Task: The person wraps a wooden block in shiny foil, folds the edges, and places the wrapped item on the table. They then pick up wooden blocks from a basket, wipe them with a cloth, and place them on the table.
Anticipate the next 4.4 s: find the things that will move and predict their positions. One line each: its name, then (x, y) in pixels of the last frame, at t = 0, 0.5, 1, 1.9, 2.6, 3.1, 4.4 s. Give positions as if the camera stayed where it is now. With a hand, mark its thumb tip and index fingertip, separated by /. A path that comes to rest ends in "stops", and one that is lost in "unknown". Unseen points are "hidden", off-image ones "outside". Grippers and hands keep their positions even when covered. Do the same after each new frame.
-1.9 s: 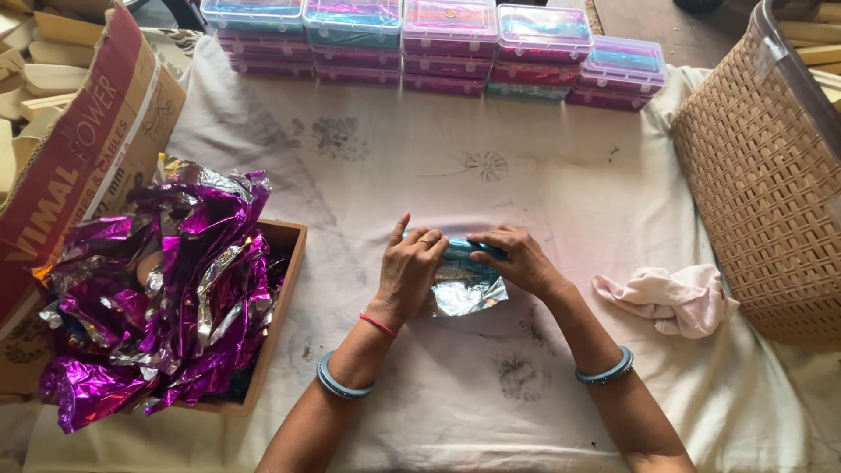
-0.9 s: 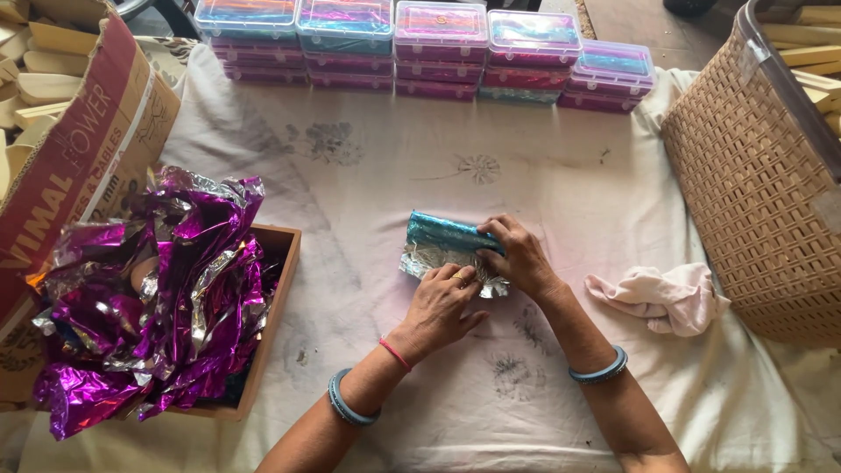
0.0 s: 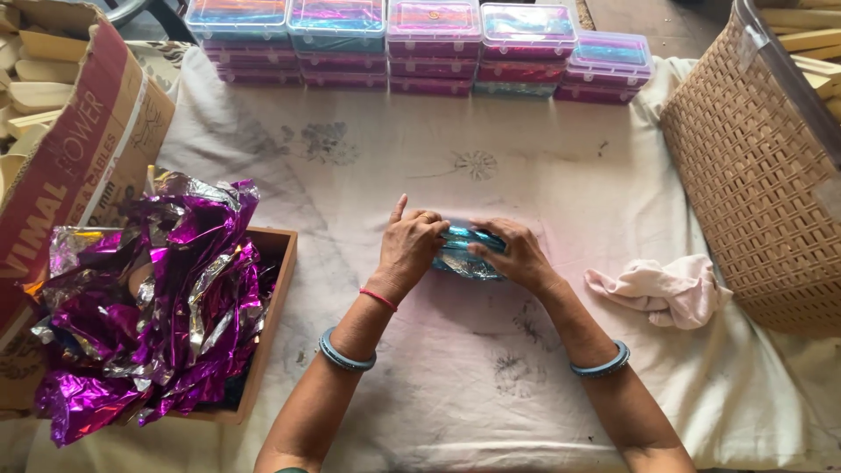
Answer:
blue foil-wrapped block: (465, 247) (454, 250) (449, 256) (445, 259) (445, 267) (443, 273) (567, 193)
left hand: (440, 240)/(447, 226) (427, 262)/(432, 221) (426, 257)/(423, 218) (432, 264)/(425, 244) (433, 276)/(419, 256) (430, 287)/(421, 264) (487, 349)/(474, 322)
right hand: (469, 249)/(473, 222) (469, 259)/(467, 238) (468, 266)/(467, 243) (462, 273)/(461, 248) (463, 283)/(461, 260) (465, 288)/(455, 264) (570, 213)/(579, 199)

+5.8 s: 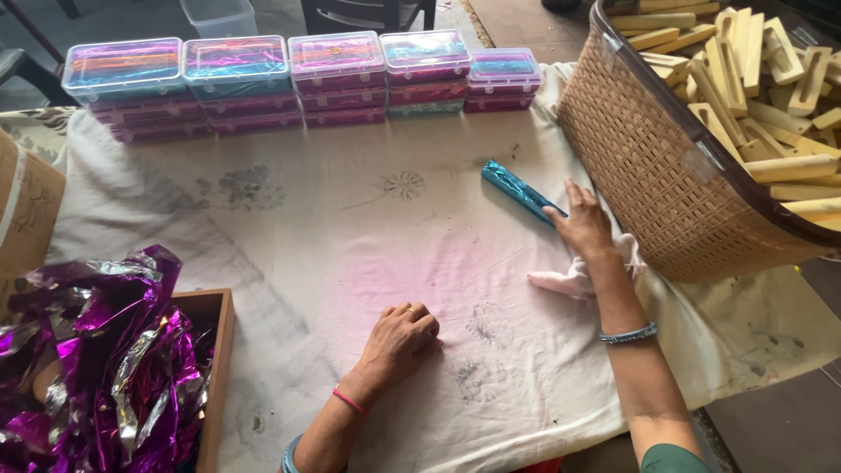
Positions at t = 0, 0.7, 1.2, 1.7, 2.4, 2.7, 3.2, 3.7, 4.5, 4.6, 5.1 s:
slotted wooden block: hidden hidden hidden hidden hidden hidden (713, 96) outside (601, 175) (573, 188) (444, 249)
slotted wooden block: (791, 168) (791, 168) (771, 167) (762, 136) (770, 102) (757, 125) (718, 102) outside (616, 162) (589, 174) (465, 229)
left hand: (439, 344)/(430, 337) (419, 271)/(423, 271) (408, 275)/(412, 274) (415, 283)/(414, 279) (415, 286)/(413, 281) (417, 285)/(415, 280) (418, 284)/(417, 280) (419, 282)/(419, 278) (417, 282)/(417, 279) (416, 280)/(415, 275) (414, 272)/(413, 259)
right hand: (542, 214)/(567, 178) (605, 246)/(612, 224) (766, 185)/(765, 155) (763, 153)/(781, 162) (775, 133)/(790, 131) (737, 137)/(782, 109) (706, 127)/(733, 117) outside (651, 158)/(664, 151) (571, 186)/(576, 182) (485, 232)/(488, 230)

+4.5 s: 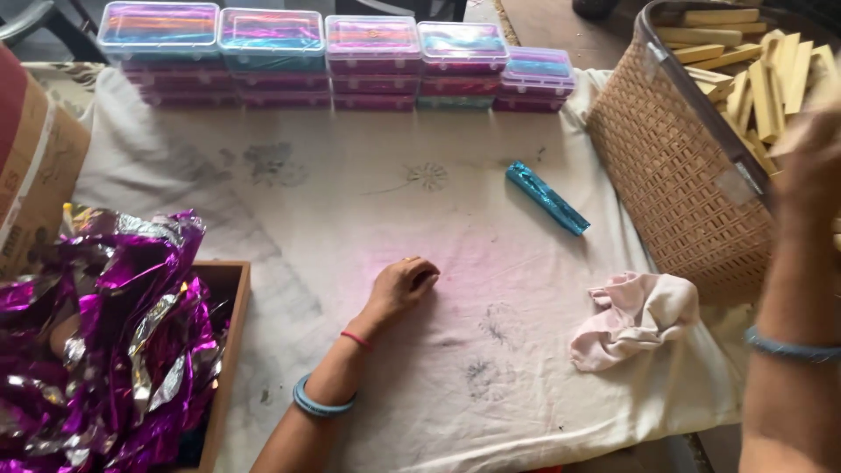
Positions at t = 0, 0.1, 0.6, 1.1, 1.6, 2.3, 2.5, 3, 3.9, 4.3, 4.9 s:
pale pink cloth: (636, 318) (636, 318) (636, 318) (636, 318) (636, 318) (624, 299) (564, 275) (408, 259) (407, 271) (378, 288) (377, 285)
slotted wooden block: (625, 183) (596, 194) (461, 246) (459, 247) (408, 267) (412, 269) (413, 269) (403, 262) (405, 240) (375, 244) (367, 246)
slotted wooden block: (643, 169) (615, 180) (482, 228) (500, 243) stops
left hand: (433, 277)/(433, 274) (431, 274)/(431, 270) (430, 266)/(430, 254) (420, 248)/(422, 234) (400, 236)/(418, 241) (406, 238)/(421, 243) (405, 239)/(422, 244) (402, 235)/(414, 225) (399, 230)/(413, 220) (359, 222)/(373, 216) (347, 221)/(359, 208)
right hand: (676, 169)/(689, 163) (593, 191)/(599, 188) (503, 232)/(506, 230) (463, 276)/(471, 245) (480, 284)/(483, 267) (629, 311)/(629, 289) (570, 259)/(578, 248) (410, 241)/(419, 232) (416, 254)/(422, 239) (382, 291)/(389, 269) (374, 306)/(353, 279)

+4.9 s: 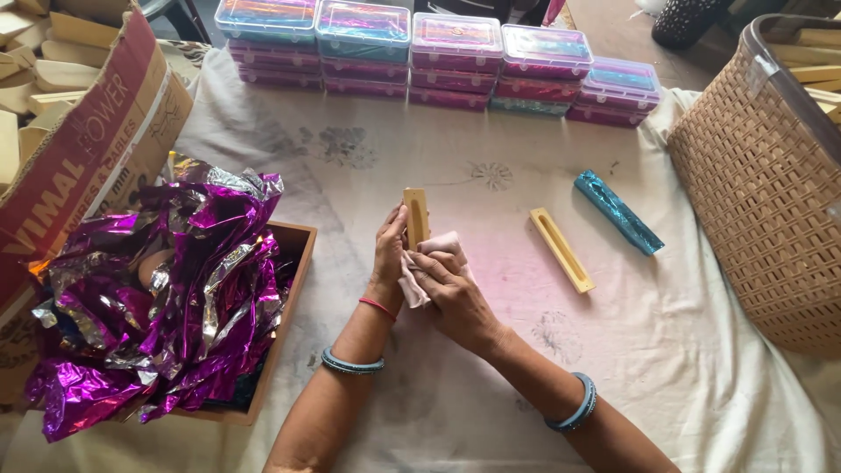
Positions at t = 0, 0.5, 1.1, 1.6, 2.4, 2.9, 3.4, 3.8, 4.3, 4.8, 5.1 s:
pale pink cloth: (431, 267) (482, 228) (459, 263) (432, 280) (437, 255) (499, 219) (471, 230) (479, 225) (448, 264) (469, 233) (472, 237)
slotted wooden block: (418, 236) (460, 272) (450, 232) (424, 227) (417, 217) (475, 272) (457, 240) (458, 244) (404, 220) (414, 224) (418, 227)
left hand: (403, 208)/(415, 197) (463, 231)/(471, 205) (451, 219)/(461, 207) (412, 200)/(427, 190) (404, 207)/(412, 184) (462, 234)/(497, 230) (426, 216)/(477, 208) (442, 222)/(480, 214) (402, 206)/(407, 183) (411, 211)/(412, 189) (409, 211)/(420, 190)
right hand: (421, 293)/(404, 262) (477, 245)/(477, 213) (462, 248)/(459, 237) (423, 283)/(419, 251) (423, 276)/(418, 243) (483, 228)/(483, 201) (448, 252)/(453, 217) (455, 241)/(461, 208) (459, 266)/(438, 255) (454, 252)/(462, 205) (466, 235)/(479, 222)

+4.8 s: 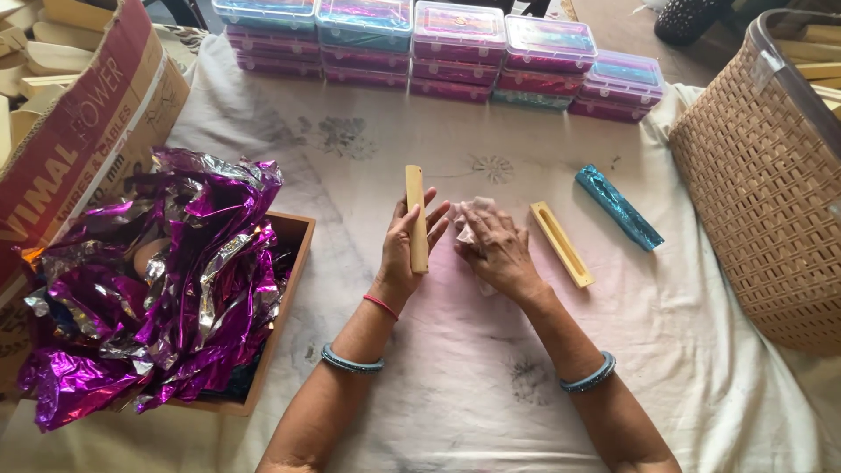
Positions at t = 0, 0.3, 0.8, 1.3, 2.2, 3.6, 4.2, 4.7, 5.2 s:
pale pink cloth: (474, 230) (477, 234) (483, 210) (515, 219) (457, 251) (470, 272) (462, 248) (499, 217) (487, 228)
slotted wooden block: (417, 219) (421, 223) (481, 241) (502, 253) (433, 210) (456, 212) (456, 235) (471, 275) (458, 254)
left hand: (414, 206)/(416, 183) (412, 206)/(423, 185) (454, 227)/(494, 225) (499, 257)/(510, 241) (433, 211)/(446, 203) (453, 216)/(456, 187) (443, 217)/(466, 214) (475, 236)/(487, 220) (467, 223)/(462, 190)
right hand: (456, 248)/(466, 201) (469, 231)/(483, 218) (480, 233)/(483, 214) (511, 222)/(522, 208) (443, 258)/(455, 232) (454, 251)/(450, 247) (456, 255)/(455, 219) (491, 228)/(499, 206) (469, 236)/(482, 218)

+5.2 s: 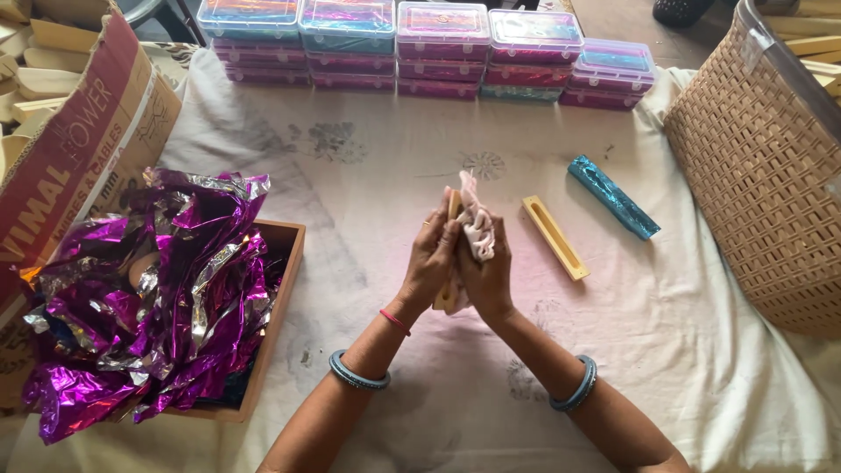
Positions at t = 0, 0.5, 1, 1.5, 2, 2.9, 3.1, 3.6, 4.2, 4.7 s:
pale pink cloth: (476, 226) (462, 239) (493, 228) (437, 235) (439, 221) (462, 247) (466, 245) (448, 277) (497, 232) (465, 244)
slotted wooden block: (448, 254) (414, 221) (462, 241) (455, 228) (464, 214) (462, 213) (464, 215) (454, 217) (470, 236) (480, 223)
left hand: (455, 222)/(449, 190) (365, 192)/(392, 176) (442, 235)/(458, 249) (431, 227)/(445, 247) (430, 220)/(449, 248) (432, 220)/(460, 223) (433, 223)/(453, 225) (414, 210)/(449, 204) (455, 236)/(473, 244) (432, 228)/(473, 249)
right hand: (458, 235)/(470, 217) (446, 250)/(456, 228) (508, 224)/(513, 192) (452, 263)/(451, 241) (458, 243)/(458, 235) (450, 243)/(444, 251) (457, 237)/(457, 232) (436, 276)/(427, 254) (501, 212)/(499, 212) (445, 255)/(449, 233)

